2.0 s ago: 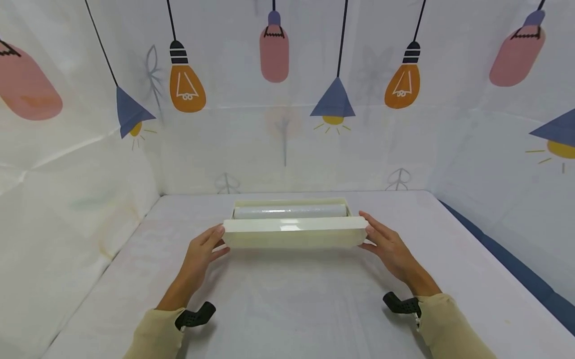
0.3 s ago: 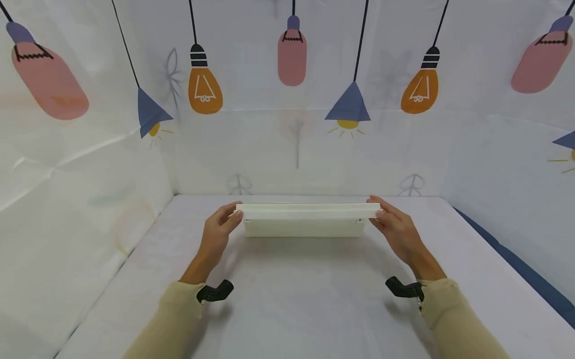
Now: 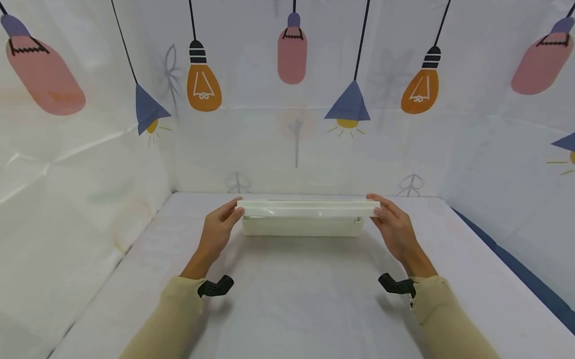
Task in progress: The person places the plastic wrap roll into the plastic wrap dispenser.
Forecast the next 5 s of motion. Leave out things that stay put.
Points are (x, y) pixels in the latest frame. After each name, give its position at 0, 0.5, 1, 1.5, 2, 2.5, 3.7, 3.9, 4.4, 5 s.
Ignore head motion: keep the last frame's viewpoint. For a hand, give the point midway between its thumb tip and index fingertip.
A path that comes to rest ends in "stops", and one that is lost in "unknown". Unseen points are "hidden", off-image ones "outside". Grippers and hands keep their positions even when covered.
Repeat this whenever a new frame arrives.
left hand: (241, 203) (244, 206) (243, 208) (242, 211) (241, 212) (244, 213) stops
right hand: (376, 202) (376, 203) (371, 208) (366, 212) (363, 214) (363, 217) (367, 215) stops

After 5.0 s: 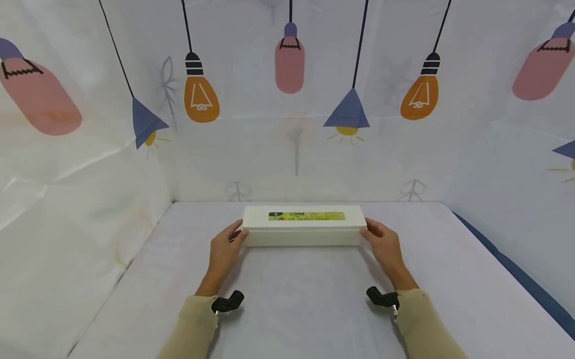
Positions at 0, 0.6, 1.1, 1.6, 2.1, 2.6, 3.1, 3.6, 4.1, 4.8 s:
left hand: (243, 226) (243, 228) (243, 228) (242, 223) (244, 216) (246, 209) stops
right hand: (366, 225) (366, 225) (366, 224) (365, 220) (363, 214) (363, 212) (362, 209) (363, 206) stops

